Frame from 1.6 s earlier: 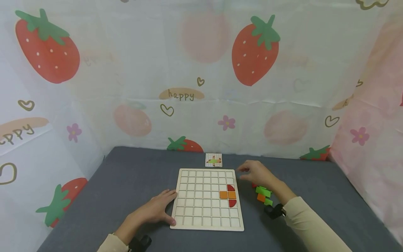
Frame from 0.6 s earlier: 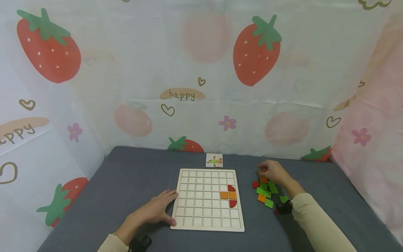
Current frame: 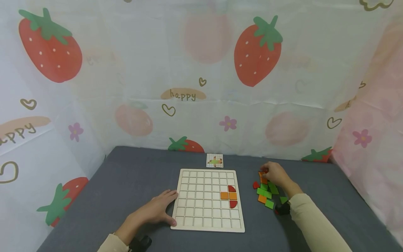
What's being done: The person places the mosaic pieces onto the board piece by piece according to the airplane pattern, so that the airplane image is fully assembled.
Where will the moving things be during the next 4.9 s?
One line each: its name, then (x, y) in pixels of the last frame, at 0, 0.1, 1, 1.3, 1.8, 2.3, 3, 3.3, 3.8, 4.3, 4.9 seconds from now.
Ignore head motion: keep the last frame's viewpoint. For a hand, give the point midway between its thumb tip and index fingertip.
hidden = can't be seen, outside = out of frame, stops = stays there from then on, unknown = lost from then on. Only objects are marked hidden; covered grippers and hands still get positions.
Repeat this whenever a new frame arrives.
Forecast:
orange square tile: (263, 174) (262, 174) (261, 172) (261, 172) (260, 170) (255, 174) (249, 179) (244, 183) (238, 189) (232, 193) (228, 197)
right hand: (254, 170) (254, 170) (251, 170) (251, 170) (249, 169) (246, 171) (241, 176) (237, 180) (230, 186) (224, 189) (220, 195)

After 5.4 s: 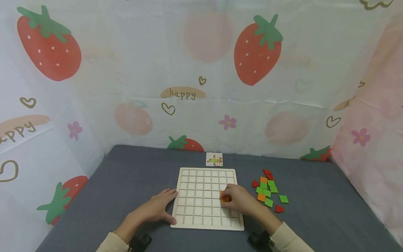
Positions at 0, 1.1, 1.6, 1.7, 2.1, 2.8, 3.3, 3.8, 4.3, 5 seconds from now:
right hand: (217, 197) (217, 198) (217, 197) (217, 195) (223, 191) (250, 186) (265, 187) (271, 192) (272, 195) (272, 195)

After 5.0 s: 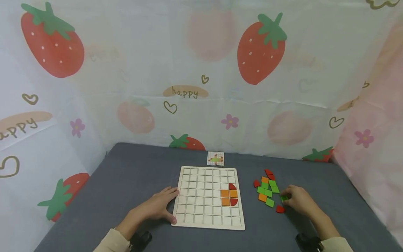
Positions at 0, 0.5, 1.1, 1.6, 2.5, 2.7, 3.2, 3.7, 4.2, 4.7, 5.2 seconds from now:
green square tile: (285, 198) (284, 199) (283, 198) (272, 192) (255, 187) (250, 187) (240, 186) (231, 187) (223, 188) (218, 190) (217, 191)
right hand: (273, 195) (273, 195) (272, 195) (263, 189) (246, 184) (243, 184) (233, 183) (225, 183) (216, 185) (212, 186) (210, 188)

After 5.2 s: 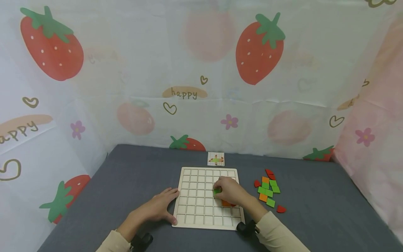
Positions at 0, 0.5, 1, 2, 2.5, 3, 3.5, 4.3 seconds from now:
right hand: (211, 189) (211, 189) (215, 187) (249, 189) (259, 196) stops

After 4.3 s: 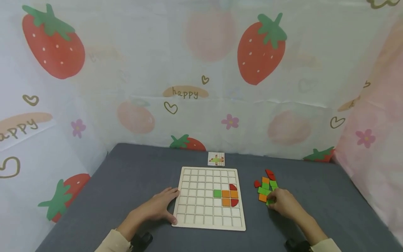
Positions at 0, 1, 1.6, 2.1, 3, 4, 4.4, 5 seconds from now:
green square tile: (269, 202) (252, 197) (233, 197) (222, 198) (217, 200) stops
right hand: (260, 199) (244, 193) (227, 193) (217, 195) (212, 196) (217, 194) (228, 188) (249, 185)

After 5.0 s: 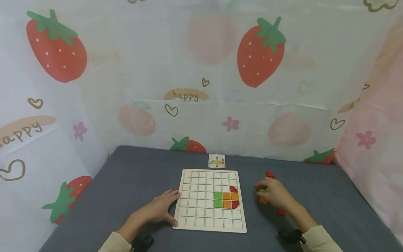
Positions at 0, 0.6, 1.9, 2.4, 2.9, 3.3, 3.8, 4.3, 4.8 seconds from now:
green square tile: (277, 192) (277, 192) (276, 192) (277, 192) (276, 193) (276, 194) (277, 193) (267, 190) (253, 188)
right hand: (249, 187) (264, 187) (267, 192) (267, 191) (267, 191) (267, 191) (268, 191) (259, 187) (245, 184)

